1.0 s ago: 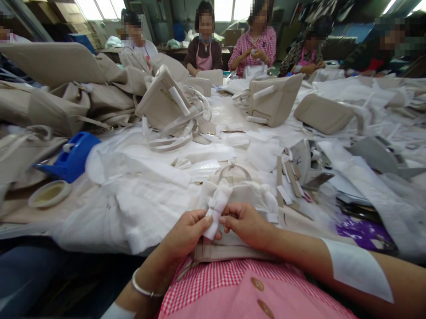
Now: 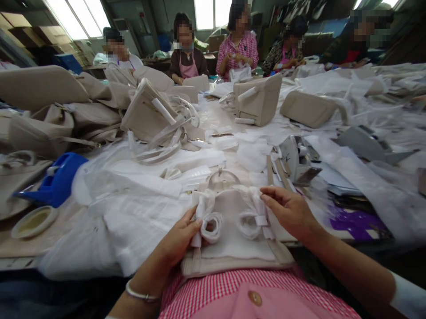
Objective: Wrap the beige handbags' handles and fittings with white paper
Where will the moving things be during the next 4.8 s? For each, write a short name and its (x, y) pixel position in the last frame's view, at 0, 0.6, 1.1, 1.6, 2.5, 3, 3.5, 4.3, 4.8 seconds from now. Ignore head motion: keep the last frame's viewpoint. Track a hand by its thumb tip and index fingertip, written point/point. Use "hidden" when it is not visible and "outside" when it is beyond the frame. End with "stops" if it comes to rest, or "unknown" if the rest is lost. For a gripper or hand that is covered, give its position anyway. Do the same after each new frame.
beige handbag with flap and metal clasp: (233, 232) (228, 233) (210, 222) (225, 211) (228, 216) (228, 213) (228, 212) (224, 213) (227, 195)
white paper strap wrap: (201, 217) (200, 216) (198, 194) hidden hidden hidden hidden hidden hidden
left hand: (205, 219)/(207, 210) (190, 215)/(190, 214) (180, 194)/(180, 194) (226, 177)/(224, 181) (207, 204)/(202, 188) (209, 212)/(202, 191) (220, 210)/(217, 181) (201, 181)/(198, 183) (228, 200)/(234, 186)
right hand: (262, 198)/(259, 193) (259, 213)/(261, 212) (268, 206)/(254, 207) (270, 196)/(253, 199) (237, 194)/(232, 179) (233, 151)/(229, 147) (226, 210)/(231, 182) (227, 212)/(224, 189) (244, 197)/(241, 184)

